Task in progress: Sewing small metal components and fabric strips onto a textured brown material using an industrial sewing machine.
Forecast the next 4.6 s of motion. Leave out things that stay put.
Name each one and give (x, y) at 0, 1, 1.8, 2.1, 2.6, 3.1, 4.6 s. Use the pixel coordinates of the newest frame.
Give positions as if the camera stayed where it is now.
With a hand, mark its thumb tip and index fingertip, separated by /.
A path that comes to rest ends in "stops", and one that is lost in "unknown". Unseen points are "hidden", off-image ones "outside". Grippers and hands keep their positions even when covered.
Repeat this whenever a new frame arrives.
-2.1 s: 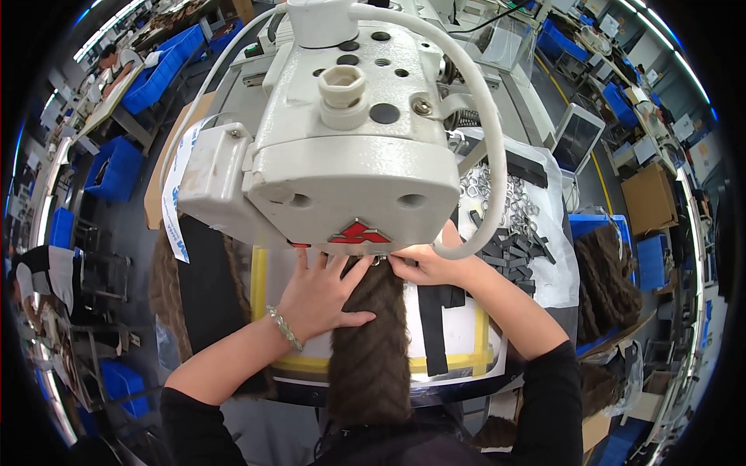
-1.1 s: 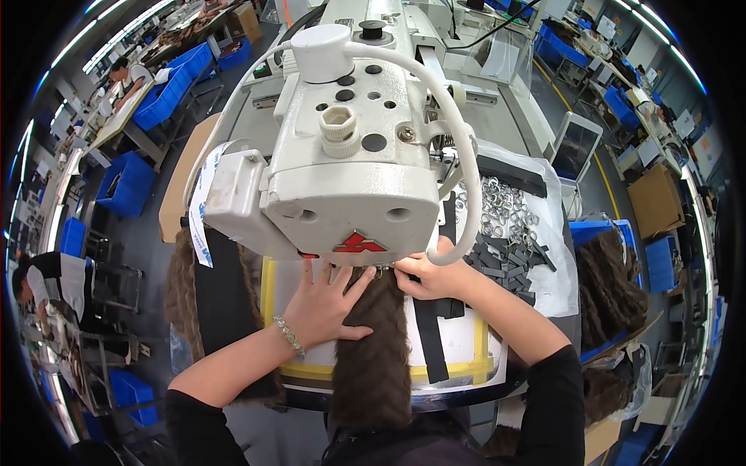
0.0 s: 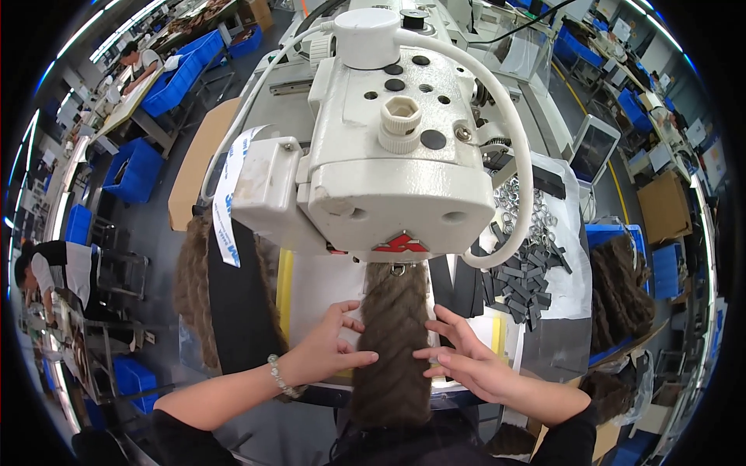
brown fur piece with metal buckle and strap: (393, 346) (409, 418) (401, 429) (404, 424) (427, 432) (474, 449) (612, 436)
left hand: (372, 352)/(354, 302) (402, 426)/(400, 368) (411, 373)/(394, 319) (407, 373)/(390, 325) (409, 372)/(405, 354) (438, 365)/(416, 308) (437, 345)/(453, 313)
right hand: (437, 357)/(435, 311) (421, 400)/(423, 387) (417, 399)/(423, 380) (412, 397)/(418, 381) (417, 402)/(422, 383) (465, 417)/(472, 394) (446, 354)/(452, 332)

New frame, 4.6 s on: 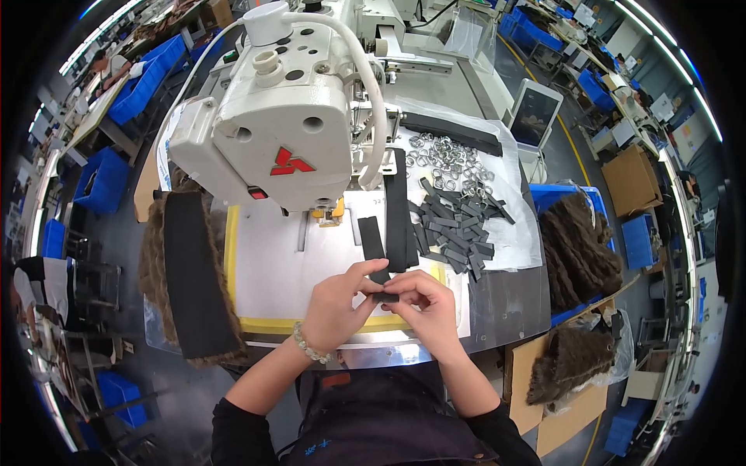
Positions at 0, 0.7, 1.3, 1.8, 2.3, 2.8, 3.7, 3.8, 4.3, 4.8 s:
long black fabric strip: (377, 266) (377, 268) (378, 280) (386, 278) (379, 278) (359, 249) (333, 227) (333, 229) (338, 239) hidden
left hand: (375, 297)/(382, 259) (381, 305)/(382, 271) (383, 303)/(391, 274) (372, 308)/(393, 286) (366, 323)/(383, 308) (342, 315)/(355, 300) (326, 251)/(328, 248) (326, 252)/(329, 247) (341, 272)/(346, 246) (341, 277)/(347, 244)
right hand: (386, 306)/(388, 283) (388, 313)/(391, 307) (401, 315)/(400, 293) (378, 253)/(363, 237) (384, 262)/(360, 247) (383, 222)/(364, 201) (391, 253)/(385, 230) (396, 255)/(390, 233) (382, 286)/(376, 275) (380, 285)/(375, 274)

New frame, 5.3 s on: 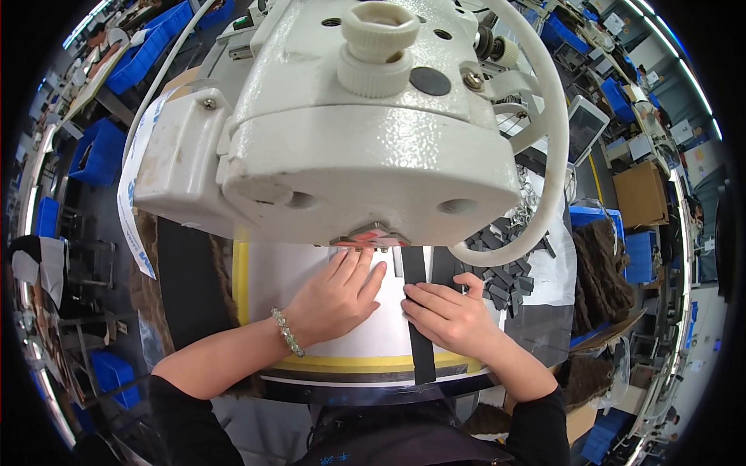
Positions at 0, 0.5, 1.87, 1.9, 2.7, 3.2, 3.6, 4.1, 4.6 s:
brown fur piece with black backing: (196, 289) (196, 289) (361, 344) (364, 344) (370, 353) (369, 354) (370, 354) (375, 356) (376, 357)
left hand: (370, 304)/(381, 267) (274, 278)/(268, 244) (331, 313)/(344, 291) (333, 313)/(345, 295) (341, 326)/(355, 299) (357, 295)/(368, 273) (353, 303)/(367, 280) (347, 330)/(364, 302) (359, 327)/(365, 305)
right hand: (417, 315)/(413, 306) (419, 319)/(412, 309) (405, 361)/(392, 319) (413, 350)/(394, 319) (402, 330)/(387, 314) stops

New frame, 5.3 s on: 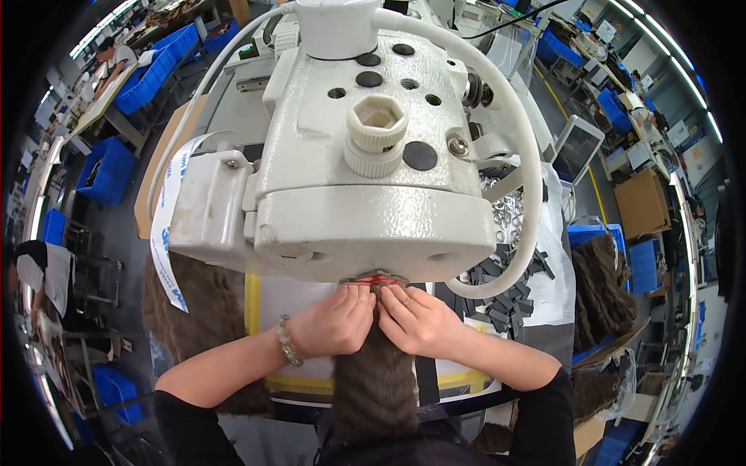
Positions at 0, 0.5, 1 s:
left hand: (359, 310)/(366, 293) (352, 301)/(346, 300) (349, 298)/(343, 302)

